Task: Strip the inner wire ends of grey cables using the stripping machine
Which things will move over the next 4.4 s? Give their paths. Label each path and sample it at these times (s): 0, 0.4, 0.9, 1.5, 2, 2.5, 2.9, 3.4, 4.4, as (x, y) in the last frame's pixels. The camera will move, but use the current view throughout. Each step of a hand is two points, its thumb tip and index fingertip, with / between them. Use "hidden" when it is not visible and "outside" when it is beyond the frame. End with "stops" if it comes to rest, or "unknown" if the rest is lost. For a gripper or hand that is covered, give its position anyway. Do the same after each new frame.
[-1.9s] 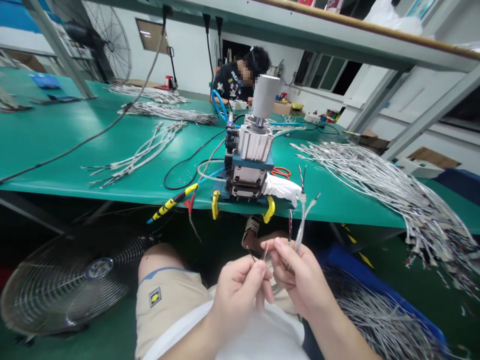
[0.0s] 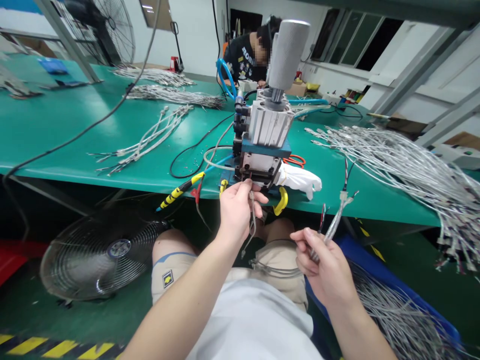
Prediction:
bunch of grey cables: (289, 271) (288, 273) (287, 278) (291, 279) (301, 278) (309, 270) (285, 274) stops
left hand: (254, 179)/(258, 189) (254, 179)/(259, 189) (250, 179)/(257, 188) (257, 222)/(267, 235) (280, 258)/(278, 282) (292, 276)/(289, 288) (273, 248)/(276, 242) (276, 254)/(279, 258) (265, 249)/(265, 247)
right hand: (304, 229)/(292, 236) (305, 231)/(293, 237) (305, 234)/(292, 240) (295, 239)/(286, 238) (281, 249)/(279, 254) (276, 254)/(275, 265) (287, 253)/(283, 259) (284, 261)/(271, 275) (299, 258)/(282, 256)

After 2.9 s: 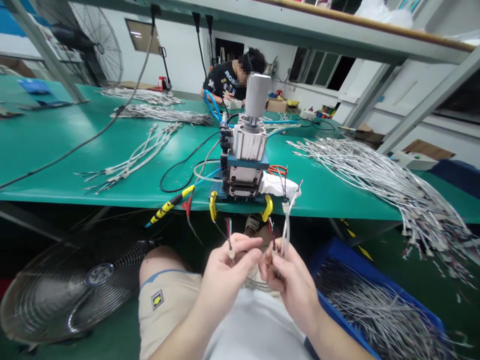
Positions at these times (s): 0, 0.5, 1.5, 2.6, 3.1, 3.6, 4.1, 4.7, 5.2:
bunch of grey cables: (271, 272) (270, 273) (271, 271) (282, 273) (279, 274) (279, 271) (281, 272) (283, 273) (282, 276)
left hand: (259, 249)/(262, 244) (262, 254)/(265, 258) (252, 250)/(252, 249) (263, 262)/(264, 262) (261, 252)/(259, 266) (262, 252)/(252, 270) (266, 258)/(260, 264) (259, 255)/(262, 265) (258, 252)/(261, 263)
right hand: (272, 253)/(269, 259) (270, 261)/(260, 276) (282, 256)/(268, 257) (264, 251)/(264, 257) (262, 244)/(260, 251) (263, 245)/(262, 249) (268, 239)/(264, 244) (278, 239)/(270, 242) (268, 243)/(267, 250)

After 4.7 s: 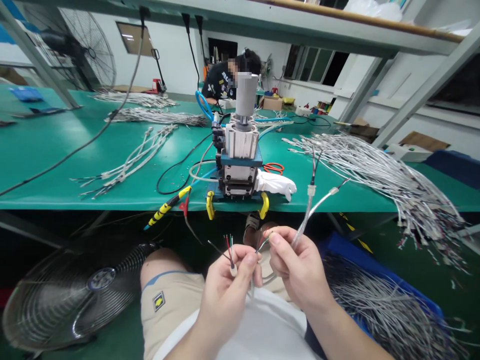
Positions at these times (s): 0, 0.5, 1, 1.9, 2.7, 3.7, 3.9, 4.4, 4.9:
right hand: (272, 235)/(265, 238) (262, 239)/(262, 246) (257, 247)/(262, 255) (255, 247)/(258, 252) (260, 241)/(256, 248) (256, 243)/(259, 251) (259, 244)/(266, 253) (259, 241)/(260, 250) (253, 245)/(255, 249)

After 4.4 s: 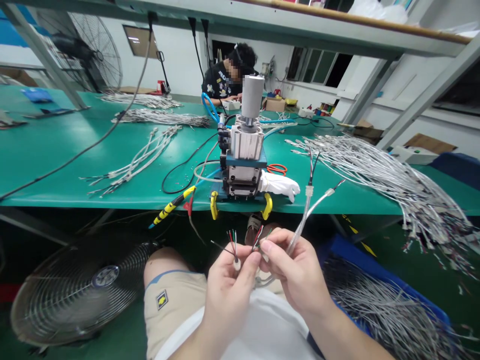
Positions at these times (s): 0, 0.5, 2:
right hand: (264, 241)/(265, 250) (258, 245)/(259, 248) (261, 237)/(255, 245)

